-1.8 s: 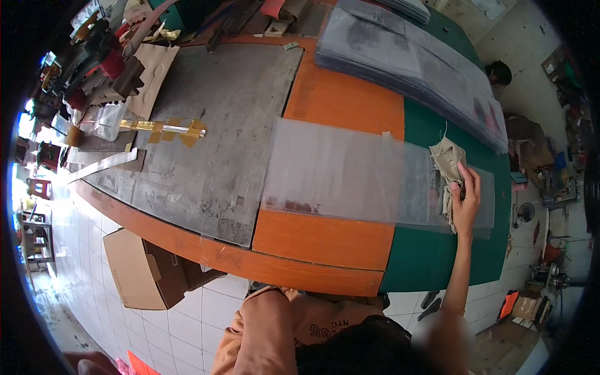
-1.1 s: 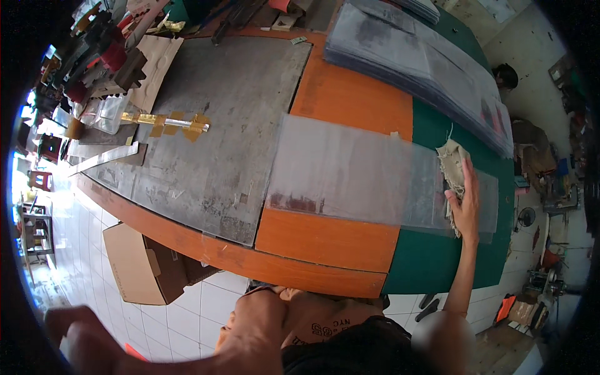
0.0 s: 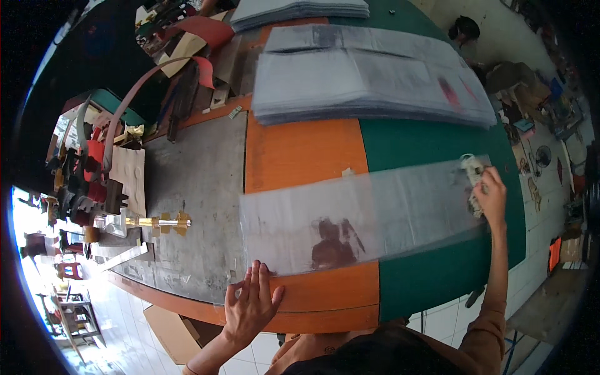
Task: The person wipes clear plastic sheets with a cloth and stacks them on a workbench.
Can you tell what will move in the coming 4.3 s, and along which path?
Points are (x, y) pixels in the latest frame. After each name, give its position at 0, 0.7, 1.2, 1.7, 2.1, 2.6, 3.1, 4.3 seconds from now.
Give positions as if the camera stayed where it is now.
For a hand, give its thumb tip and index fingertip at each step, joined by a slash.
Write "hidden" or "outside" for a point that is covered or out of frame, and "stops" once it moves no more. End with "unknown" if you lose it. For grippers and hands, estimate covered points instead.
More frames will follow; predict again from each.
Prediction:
beige cloth rag: (474, 183) (438, 255) (434, 258) (479, 246) (519, 211) (492, 238) (355, 258) (453, 185)
clear plastic sheet: (370, 217) (370, 217) (377, 213) (391, 276) (395, 260) (379, 226) (389, 217) (381, 222)
left hand: (279, 288)/(261, 268) (271, 217)/(251, 185) (270, 224)/(267, 208) (303, 360)/(297, 357) (273, 344)/(272, 348) (286, 303)/(287, 295) (303, 294)/(304, 280) (284, 294)/(291, 275)
right hand: (477, 183)/(479, 177) (432, 265)/(448, 236) (422, 264)/(434, 232) (485, 216)/(500, 194) (537, 201)/(548, 185) (501, 219)/(507, 202) (308, 290)/(292, 266) (458, 175)/(457, 155)

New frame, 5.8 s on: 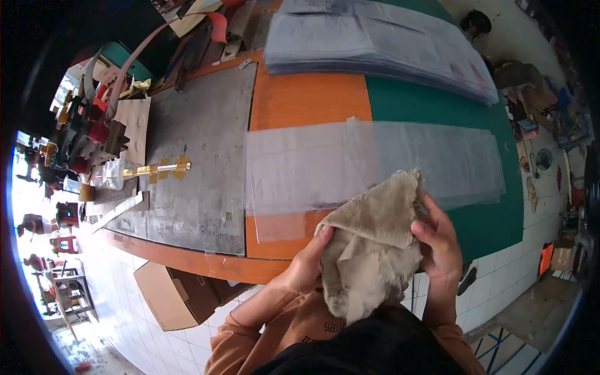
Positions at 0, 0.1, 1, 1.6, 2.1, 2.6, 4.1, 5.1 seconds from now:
beige cloth rag: (371, 244) (372, 240) (378, 239) (366, 246) (346, 246) (358, 160) (346, 226) (345, 210)
left hand: (329, 224)/(350, 216) (330, 224)/(351, 217) (309, 241)/(335, 224) (337, 258)/(347, 233) (287, 252)/(299, 211) (217, 178)/(211, 158) (264, 264)/(261, 247) (261, 204)/(252, 174)
right hand: (417, 218)/(409, 185) (415, 216)/(417, 180) (458, 199)/(445, 199) (423, 227)/(412, 215) (428, 223)/(446, 168) (516, 147)/(524, 115) (445, 207)/(451, 204) (421, 218)/(418, 199)

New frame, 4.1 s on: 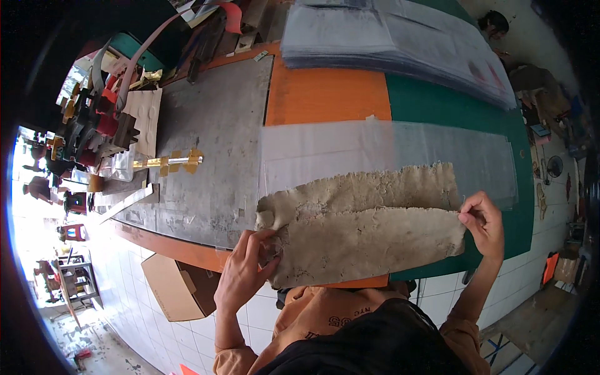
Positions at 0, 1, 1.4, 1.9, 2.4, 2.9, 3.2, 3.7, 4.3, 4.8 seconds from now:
beige cloth rag: (361, 227) (361, 211) (375, 217) (380, 212) (406, 150) (370, 230) (371, 233) (420, 142) (366, 228) (299, 245)
clear plastic sheet: (389, 157) (389, 157) (389, 157) (389, 157) (389, 157) (389, 157) (389, 157) (389, 157) (389, 157) (394, 196)
left hand: (275, 261)/(273, 245) (276, 202)/(268, 172) (356, 206)/(364, 174) (388, 185)/(399, 133) (349, 218)/(367, 199) (323, 293)/(327, 273) (345, 234)/(335, 191) (376, 184)/(372, 146) (333, 257)/(320, 218) (294, 278)/(290, 262)
right hand: (460, 214)/(465, 210) (435, 223)/(433, 204) (401, 270)/(374, 263) (439, 245)/(423, 227) (471, 224)/(486, 194) (434, 260)/(437, 236) (399, 209)/(413, 184) (471, 176)/(457, 135) (384, 238)/(393, 194) (306, 262)/(285, 245)

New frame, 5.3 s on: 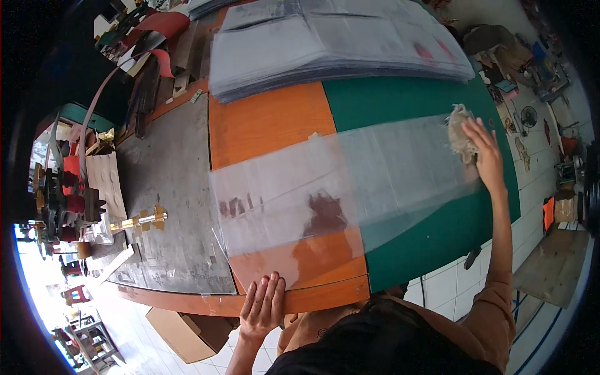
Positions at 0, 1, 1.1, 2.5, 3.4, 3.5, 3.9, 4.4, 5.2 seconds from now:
beige cloth rag: (461, 134) (433, 205) (433, 205) (345, 261) (325, 278) (330, 272) (324, 275) (320, 281) (333, 241)
clear plastic sheet: (352, 206) (328, 226) (330, 227) (360, 221) (351, 250) (353, 245) (352, 244) (349, 239) (372, 236)
left hand: (276, 291)/(278, 279) (287, 310)/(292, 292) (288, 312)/(296, 295) (320, 286)/(311, 293) (304, 286)/(295, 281) (303, 286)/(286, 280) (311, 288)/(295, 271) (302, 295)/(293, 270) (315, 297)/(319, 277)
right hand: (479, 145)/(465, 123) (462, 198)/(446, 183) (462, 196)/(447, 184) (340, 286)/(325, 266) (325, 280)/(318, 256) (329, 267)/(326, 245) (324, 275)/(316, 249) (318, 285)/(309, 263) (349, 213)/(325, 213)

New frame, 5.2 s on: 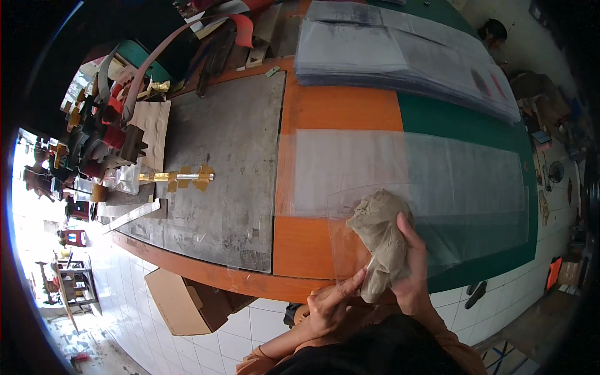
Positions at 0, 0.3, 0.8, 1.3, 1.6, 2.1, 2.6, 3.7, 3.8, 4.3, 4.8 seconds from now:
beige cloth rag: (381, 240) (373, 240) (349, 271) (347, 270) (348, 271) (333, 263) (339, 264) (427, 216) (427, 218) (434, 206) (444, 195)
clear plastic sheet: (422, 239) (423, 237) (417, 237) (414, 234) (414, 228) (413, 220) (418, 214) (385, 228) (381, 232) (390, 229) (401, 226)
left hand: (346, 292)/(360, 272) (336, 297)/(311, 258) (308, 243)/(336, 221) (297, 244)/(326, 217) (326, 265)/(345, 214) (313, 257)/(312, 221) (320, 269)/(304, 234) (260, 269)/(263, 250) (261, 254)/(262, 241) (267, 254)/(272, 247) (293, 253)/(291, 235)
right hand: (403, 216)/(378, 212) (386, 236)/(367, 217) (362, 288)/(342, 255) (369, 276)/(349, 258) (359, 271)/(342, 258) (333, 265)/(332, 241) (345, 251)/(345, 228) (452, 207)/(442, 193) (447, 209)/(442, 196) (415, 230)/(455, 198) (431, 221)/(449, 183)

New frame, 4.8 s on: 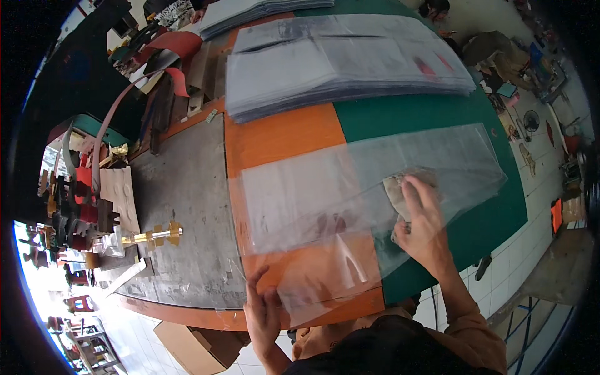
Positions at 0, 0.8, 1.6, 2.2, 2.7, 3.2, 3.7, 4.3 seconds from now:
beige cloth rag: (405, 195) (459, 149) (423, 157) (439, 166) (466, 249) (481, 198) stops
clear plastic sheet: (370, 234) (372, 225) (357, 223) (357, 223) (357, 223) (347, 214) (334, 200) (326, 32)
left hand: (269, 286)/(263, 270) (228, 302)/(231, 288) (394, 157)/(395, 132) (442, 171)/(438, 143) (435, 165)/(435, 137) (251, 250)/(245, 211) (208, 252)/(209, 244) (224, 81)/(238, 58)
right hand: (400, 222)/(409, 180) (467, 160)/(467, 137) (425, 171)/(432, 145) (448, 187)/(436, 163) (480, 247)/(465, 251) (471, 173)/(463, 153) (435, 139)/(426, 127) (479, 47)/(471, 35)

